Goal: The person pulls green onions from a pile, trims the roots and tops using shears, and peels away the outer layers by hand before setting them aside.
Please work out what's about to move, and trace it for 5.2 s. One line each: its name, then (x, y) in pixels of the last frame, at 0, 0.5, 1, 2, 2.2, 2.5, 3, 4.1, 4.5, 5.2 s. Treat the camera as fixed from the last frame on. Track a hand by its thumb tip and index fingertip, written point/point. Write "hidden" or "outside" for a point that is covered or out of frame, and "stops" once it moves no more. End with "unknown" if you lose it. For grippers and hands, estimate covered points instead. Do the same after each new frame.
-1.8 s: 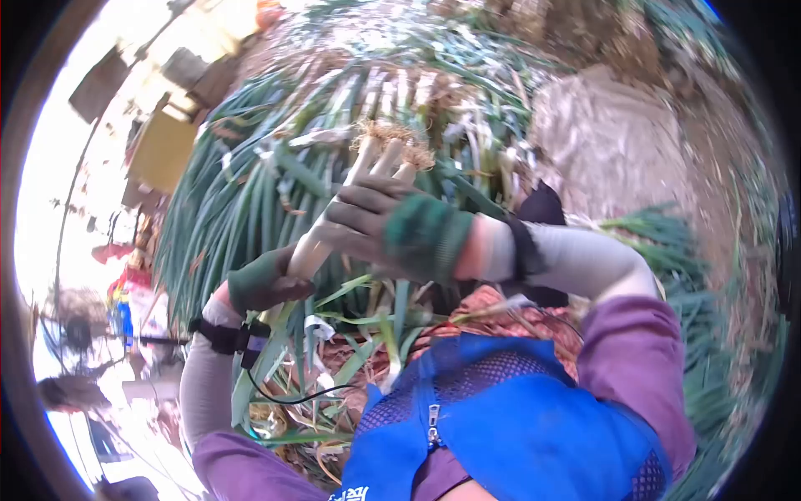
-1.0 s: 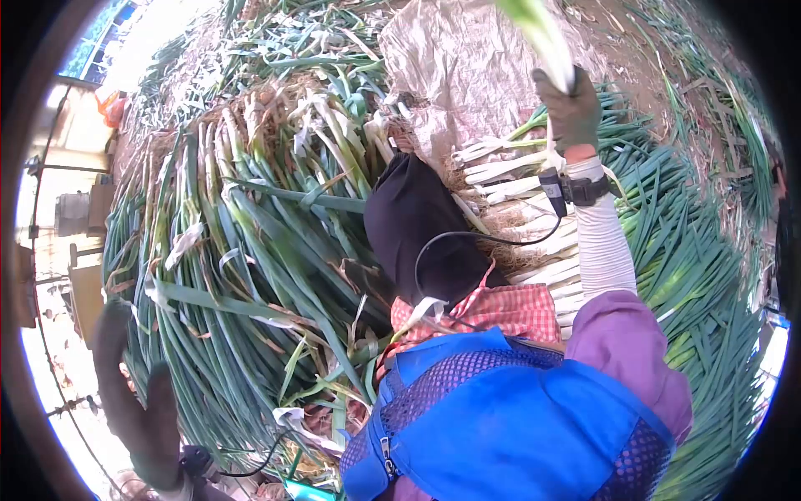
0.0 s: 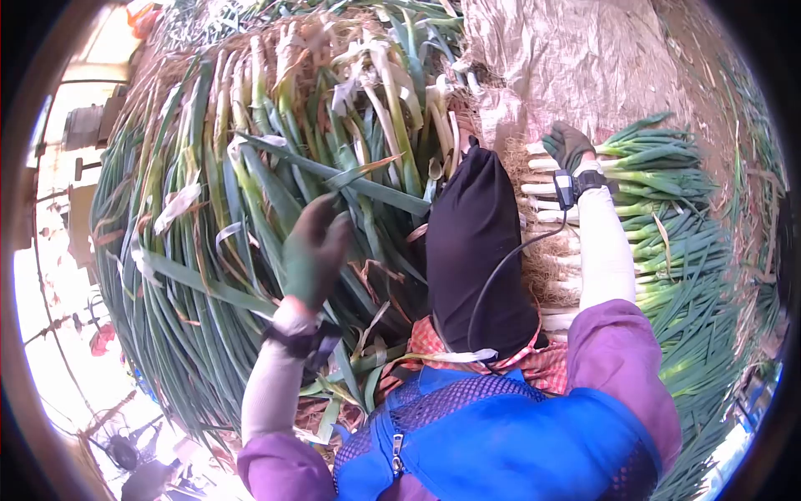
bunch of green onions with one broken stalk: (419, 157) (419, 157) (426, 178) (193, 314) (171, 348) (223, 345) (162, 405) (238, 340) (207, 364) (220, 348)
left hand: (342, 221)/(332, 196) (388, 258)/(371, 253) (416, 197)/(405, 194) (173, 364)/(172, 320) (169, 373)/(174, 344) (215, 351)/(225, 330) (129, 414)/(129, 390) (218, 394)/(223, 378) (194, 391)/(185, 379) (168, 374)/(174, 368)
right hand: (556, 120)/(549, 124) (424, 112)/(427, 103) (436, 168)/(453, 168) (182, 348)/(146, 342) (169, 379)/(162, 352) (260, 386)/(239, 345) (311, 444)/(275, 420) (234, 306)/(232, 309) (181, 368)/(168, 355) (186, 337)/(182, 331)

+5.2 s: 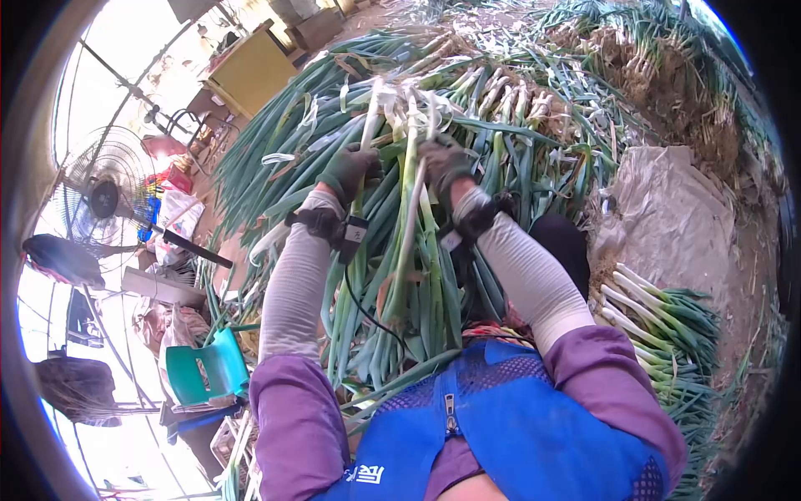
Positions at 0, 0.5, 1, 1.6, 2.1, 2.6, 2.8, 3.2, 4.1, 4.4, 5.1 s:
bunch of green onions with one broken stalk: (400, 194) (413, 199) (365, 192) (297, 157) (86, 92) (351, 216) (378, 230) (399, 233) (397, 275) (408, 256) (415, 256)
clump of onion peels: hidden hidden hidden hidden hidden hidden hidden hidden (562, 101) (513, 105) (455, 134)
left hand: (377, 151)/(380, 156) (401, 172)/(399, 173) (355, 163)/(362, 161) (313, 117)/(314, 101) unknown
right hand: (412, 156)/(408, 151) (431, 172)/(430, 152) (384, 191)/(371, 190) (289, 204)/(305, 180) (97, 204)/(80, 141) (339, 256)/(350, 232) (359, 270)/(366, 242) (385, 267)/(398, 263) (553, 91)/(555, 87) (496, 139)/(490, 127) (453, 158)/(452, 152)

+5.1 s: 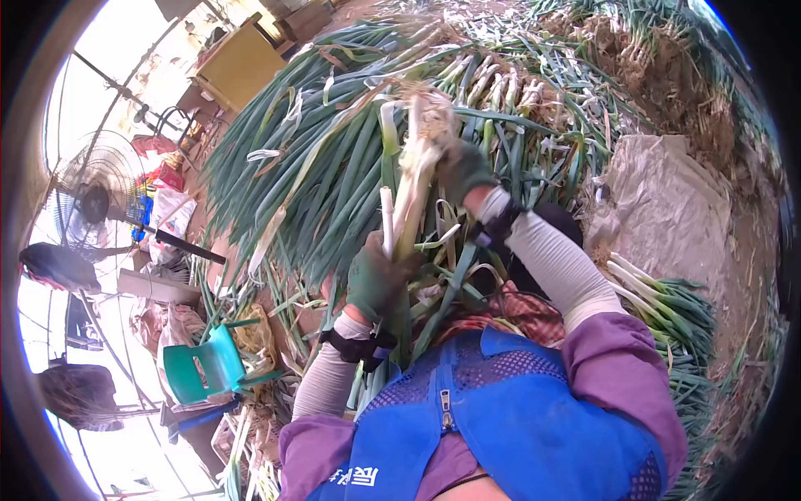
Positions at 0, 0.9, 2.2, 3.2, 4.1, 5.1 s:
bunch of green onions with one broken stalk: (400, 250) (399, 277) (358, 288) (355, 275) (360, 287) (399, 255)
clump of onion peels: (441, 125) (482, 129) (514, 111) (437, 200) (483, 82) (570, 31)
left hand: (415, 259)/(396, 244) (416, 287)/(393, 271) (361, 297)/(370, 278) (361, 282)/(365, 270) (367, 292)/(373, 279) (419, 260)/(414, 250)
right hand: (438, 149)/(438, 143) (489, 125)/(492, 123) (497, 124)/(498, 121) (437, 183)/(415, 183) (479, 85)/(481, 82) (571, 62)/(570, 57)

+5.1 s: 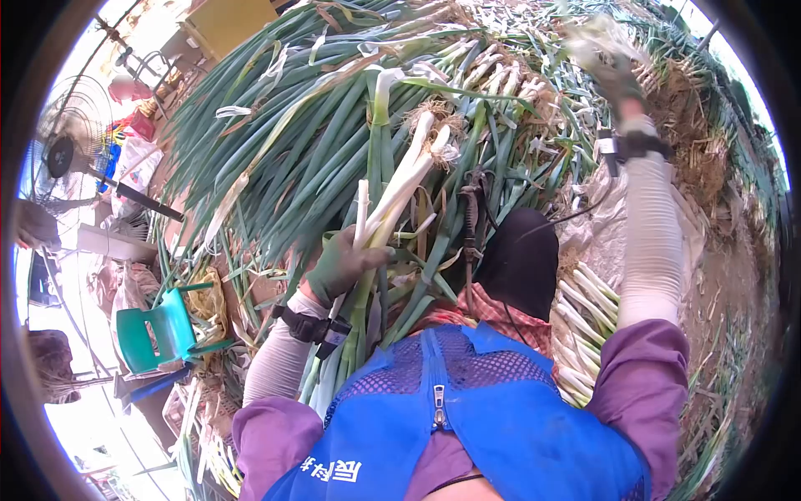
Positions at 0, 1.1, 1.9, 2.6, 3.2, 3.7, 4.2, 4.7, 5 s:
bunch of green onions with one broken stalk: (369, 244) (355, 261) (418, 264) (735, 297) (621, 356) (604, 365) stops
dry yellowish leaf strip: hidden hidden hidden (619, 378) (619, 378) (619, 378) (619, 378) (612, 363) (565, 317)
left hand: (390, 253)/(385, 239) (345, 195)/(361, 185) (396, 287)/(407, 271) (282, 29)/(312, 23) (466, 233)/(463, 233) (463, 236)/(458, 238) (461, 240)/(455, 238) (462, 247)/(452, 243) (467, 253)/(458, 247)
right hand: (590, 73)/(589, 68) (416, 151)/(402, 152) (407, 248)/(376, 231) (738, 314)/(753, 317) (613, 341)/(600, 342) (597, 360)/(600, 363) (609, 381)/(612, 384) (597, 368)/(597, 371) (554, 323)/(550, 324)

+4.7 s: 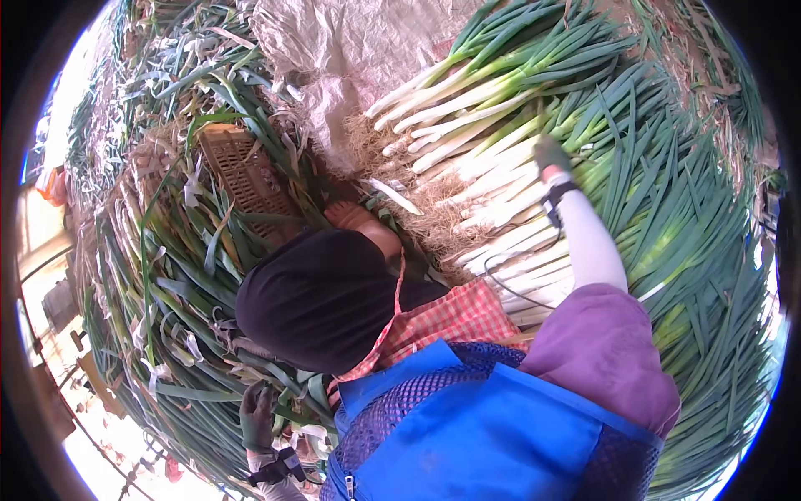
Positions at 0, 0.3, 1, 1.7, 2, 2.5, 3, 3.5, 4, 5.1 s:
spray gun with hose: (244, 344) (244, 344) (250, 336) (235, 385) (227, 346) (168, 299) (145, 242) (144, 258) (152, 221) (146, 239)
dry yellowish leaf strip: (541, 115) (403, 231) hidden hidden hidden hidden hidden hidden hidden hidden
left hand: (266, 393)/(266, 384) (269, 398)/(269, 387) (288, 346)/(296, 347) (289, 429)/(276, 412) (333, 363)/(334, 349) (375, 330)/(379, 322) (336, 312)/(341, 306) (351, 321)/(355, 316) (355, 320)/(358, 318) (324, 268)/(330, 267)
right hand: (534, 144)/(540, 141) (407, 249)/(408, 248) (146, 291)/(141, 276) (259, 410)/(241, 372) (246, 391)/(242, 364) (185, 342)/(180, 324) (177, 273)/(168, 243) (155, 295)/(155, 272) (165, 266)/(172, 249) (160, 264)/(158, 254)

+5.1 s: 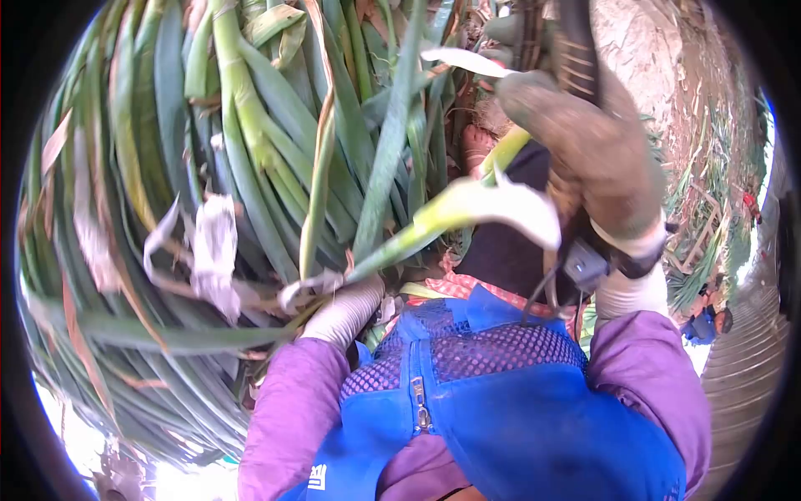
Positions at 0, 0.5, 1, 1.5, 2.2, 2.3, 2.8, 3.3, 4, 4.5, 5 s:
spray gun with hose: (561, 44) (585, 153) (538, 218) (469, 145) (446, 188) (441, 219) (489, 240) (481, 290) (543, 184) (543, 146) (547, 181)
single green onion: hidden hidden hidden (194, 106) hidden hidden (363, 258) (370, 235) (380, 243) outside (378, 281)
left hand: (482, 225)/(476, 224) (421, 320)/(417, 302) (238, 431)/(232, 393) (281, 142)/(204, 126) unknown
right hand: (533, 115)/(510, 72) (550, 193)/(526, 152) (482, 265)/(494, 230) (438, 187)/(451, 163) (432, 246)/(439, 210) (439, 278)/(446, 235) (481, 299)/(496, 254) (485, 336)/(503, 297) (515, 250)/(534, 209) (515, 219)/(528, 188) (515, 251)/(532, 207)

